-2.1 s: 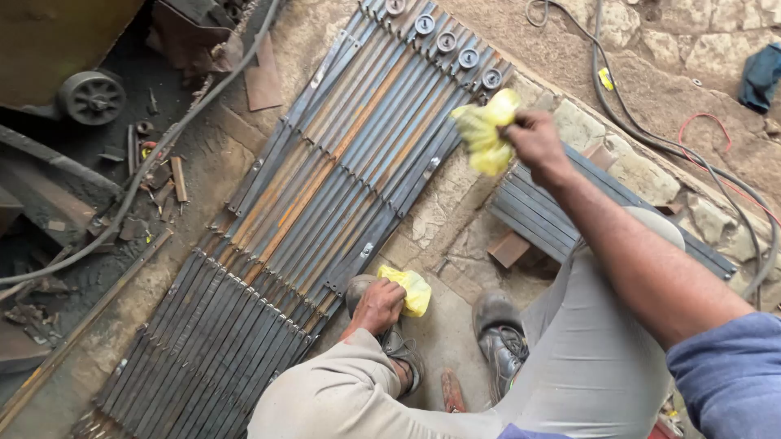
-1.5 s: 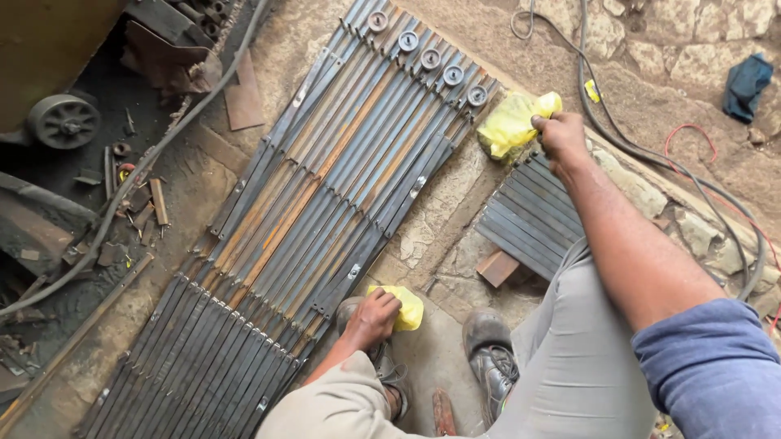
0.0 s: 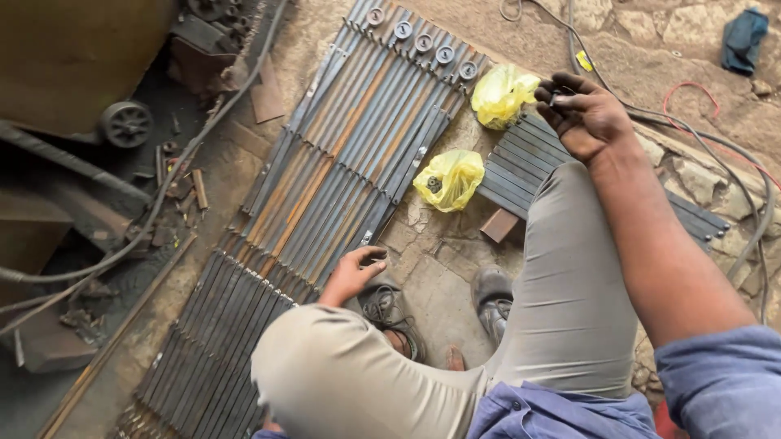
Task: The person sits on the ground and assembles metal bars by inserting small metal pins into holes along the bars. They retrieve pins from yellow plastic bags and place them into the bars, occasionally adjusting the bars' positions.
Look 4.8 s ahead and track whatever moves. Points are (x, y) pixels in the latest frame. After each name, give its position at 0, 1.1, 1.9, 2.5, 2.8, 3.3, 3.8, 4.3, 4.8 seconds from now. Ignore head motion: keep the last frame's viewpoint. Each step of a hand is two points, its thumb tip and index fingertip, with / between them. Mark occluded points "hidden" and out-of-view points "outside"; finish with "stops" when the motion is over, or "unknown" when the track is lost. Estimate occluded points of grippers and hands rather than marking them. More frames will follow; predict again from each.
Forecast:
small yellow plastic bag: (449, 179) (449, 176) (448, 194) (443, 197) (443, 193) (424, 189) stops
handful of small metal pins: (556, 95) (484, 142) (475, 164) (471, 166) (478, 158) (442, 167) (434, 170) (437, 170) (444, 174)
small dark metal washers: hidden hidden hidden hidden hidden (419, 190) (407, 172) (412, 172) (414, 173)
left hand: (383, 264)/(383, 250) (429, 211)/(433, 208) (436, 215)/(437, 216) (435, 208)/(435, 214) (436, 208)/(437, 215) (428, 199)/(429, 189) (412, 179)/(414, 170) stops
right hand: (561, 94)/(558, 74) (475, 126)/(479, 129) (471, 151)/(466, 149) (470, 157)/(466, 157) (477, 149)/(474, 148) (443, 167)/(441, 158) (433, 170)/(433, 165) (437, 170)/(436, 168) (443, 171)/(444, 172)

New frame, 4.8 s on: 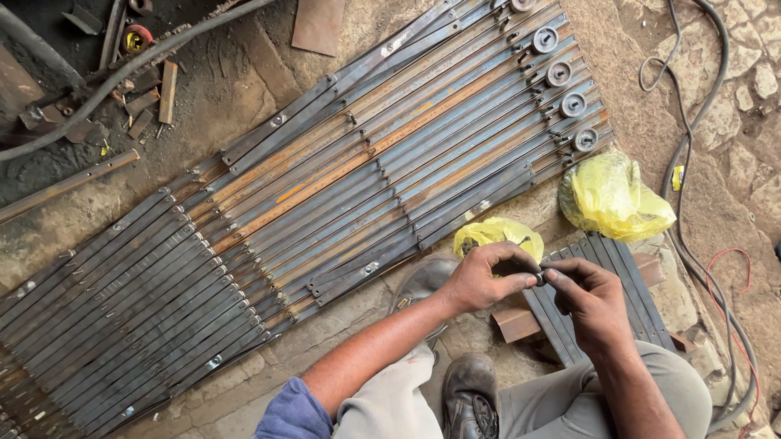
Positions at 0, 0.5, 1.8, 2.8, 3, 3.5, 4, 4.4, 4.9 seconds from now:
flat grey metal bar with white mark: (370, 267) (370, 267) (399, 275) stops
small dark metal washers: (531, 271) (509, 267) (337, 326) (346, 326) (349, 324) hidden hidden hidden hidden
left hand: (532, 282)/(534, 270) (521, 287)/(523, 263) (341, 322)/(337, 320) (349, 323)/(346, 322) (352, 321)/(350, 320) (356, 318)/(356, 316) (352, 319)/(351, 315) (353, 318)/(352, 312) (347, 320)/(341, 311)
right hand: (551, 275)/(547, 270) (540, 277)/(530, 266) (365, 303)/(355, 293) stops

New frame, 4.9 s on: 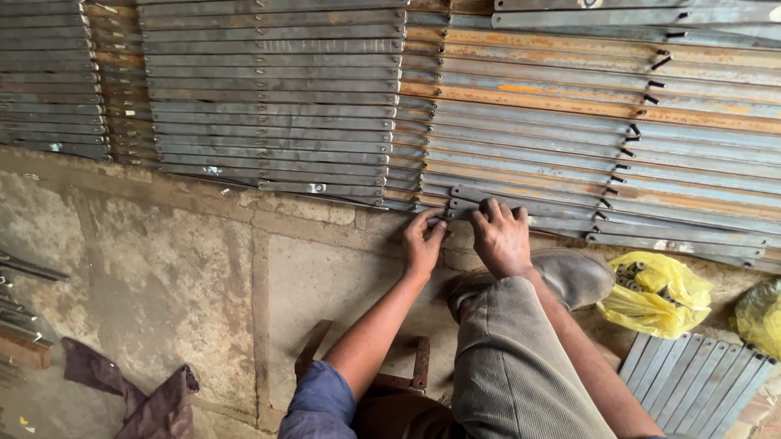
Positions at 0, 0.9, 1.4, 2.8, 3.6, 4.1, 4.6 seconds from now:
small yellow plastic bag: (654, 294) (654, 294) (667, 273) (747, 285) stops
flat grey metal bar with white mark: (532, 222) (574, 206) stops
handful of small metal pins: hidden (746, 349) (775, 342) outside hidden hidden hidden
left hand: (444, 223)/(444, 210) (646, 281)/(652, 274) (649, 261)/(642, 260) outside outside outside outside
right hand: (481, 226)/(476, 215) (774, 353)/(778, 337) outside outside outside outside outside

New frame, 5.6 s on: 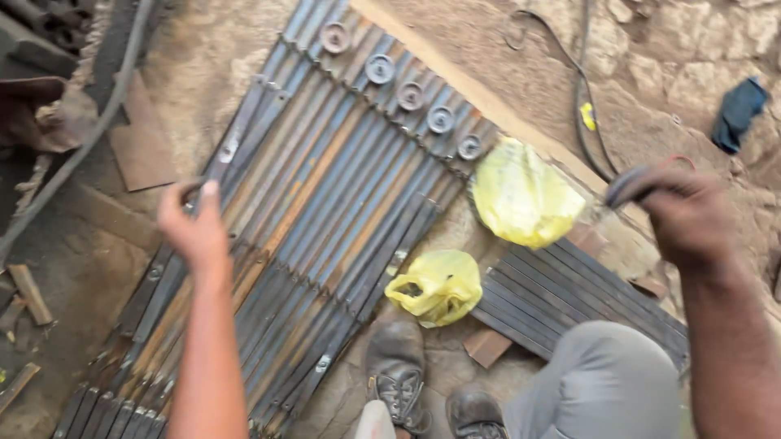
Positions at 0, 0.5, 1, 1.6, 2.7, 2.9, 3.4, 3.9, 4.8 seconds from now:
large yellow plastic bag: (522, 195) (544, 197) (545, 185) (548, 189) (541, 180) (541, 196) stops
flat grey metal bar with white mark: (322, 363) (322, 363) (322, 363) (322, 363) (322, 363) (322, 363) (322, 363) (322, 363) (355, 364)
flat grey metal bar: (311, 356) (311, 356) (311, 356) (311, 356) (311, 356) (311, 356) (311, 356) (325, 379) (343, 359)
small dark metal washers: (193, 195) (229, 291) (253, 301) (265, 316) (232, 351) (212, 396) (316, 416) hidden hidden
left hand: (211, 185)/(201, 185) (246, 275)/(237, 270) (266, 293)/(260, 289) (279, 306)/(274, 303) (246, 340)/(242, 336) (226, 385)/(221, 382) (324, 408)/(311, 409) (333, 405)/(328, 407) (348, 400)/(340, 391)
right hand: (637, 204)/(613, 199) (577, 214)/(566, 193) (529, 193)/(521, 177) (526, 179)/(520, 163) (574, 191)/(567, 169) (574, 198)/(568, 180) (405, 311)/(401, 300) (335, 372)/(334, 373) (326, 383)/(324, 378)

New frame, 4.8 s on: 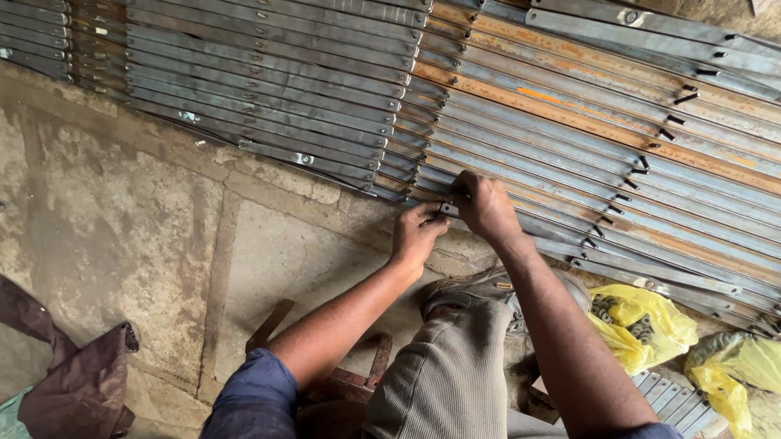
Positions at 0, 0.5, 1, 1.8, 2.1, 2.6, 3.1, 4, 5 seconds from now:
flat grey metal bar with white mark: (525, 237) (532, 239) (536, 238) (496, 233) (507, 236) (504, 234) (483, 229) (487, 238) (487, 238)
flat grey metal bar: (527, 223) (527, 223) (527, 223) (539, 227) (486, 207) (486, 207) (473, 200) (529, 214) (520, 202)
left hand: (448, 223)/(446, 207) (449, 223)/(442, 203) (451, 220)/(446, 201) (449, 223)/(442, 187) (450, 219)/(444, 189) (451, 213)/(448, 189) (447, 209)/(443, 185) (447, 203)/(447, 183) (464, 186)/(451, 166)
right hand: (455, 191)/(455, 185) (451, 193)/(446, 188) (458, 195)/(448, 187) (483, 196)/(473, 188) (485, 196)/(473, 180) (482, 180)/(468, 169) (463, 170)/(470, 168) (457, 165)/(449, 161) (479, 161)/(467, 150)

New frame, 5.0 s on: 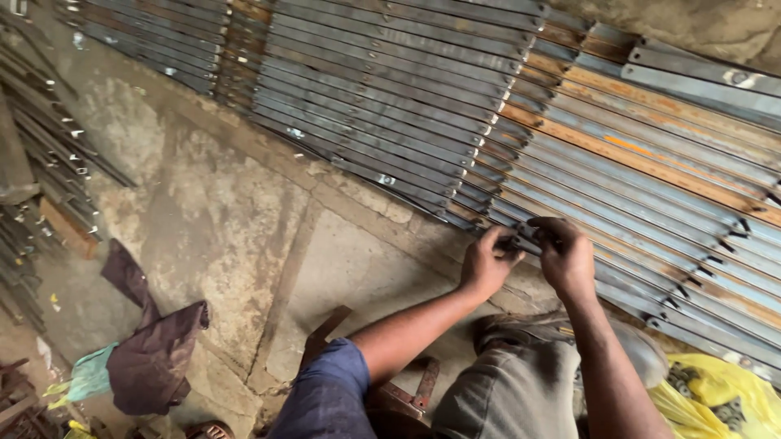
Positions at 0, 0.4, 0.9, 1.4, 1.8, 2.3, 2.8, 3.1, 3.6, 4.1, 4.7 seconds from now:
small yellow plastic bag: (716, 398) (716, 398) (716, 398) (716, 398) (716, 398) (716, 398) (716, 398) (716, 398) (716, 398) (716, 398) outside
flat grey metal bar: (598, 271) (593, 271) (594, 267) (590, 250) stops
left hand: (524, 254)/(513, 233) (521, 259)/(519, 233) (521, 251)/(513, 234) (515, 257)/(510, 245) (486, 110)/(450, 64) (476, 72)/(434, 28) (470, 82)/(426, 36) (474, 81)/(427, 42) (619, 179)/(616, 130) outside (643, 390)/(648, 391)
right hand: (543, 234)/(533, 221) (524, 247)/(525, 234) (527, 245)/(524, 235) (528, 245)/(533, 232) (560, 260)/(559, 252) (549, 265)/(549, 257) (556, 263)/(553, 254) (575, 274)/(571, 265) (653, 273)/(658, 264) (607, 370)/(615, 369) outside

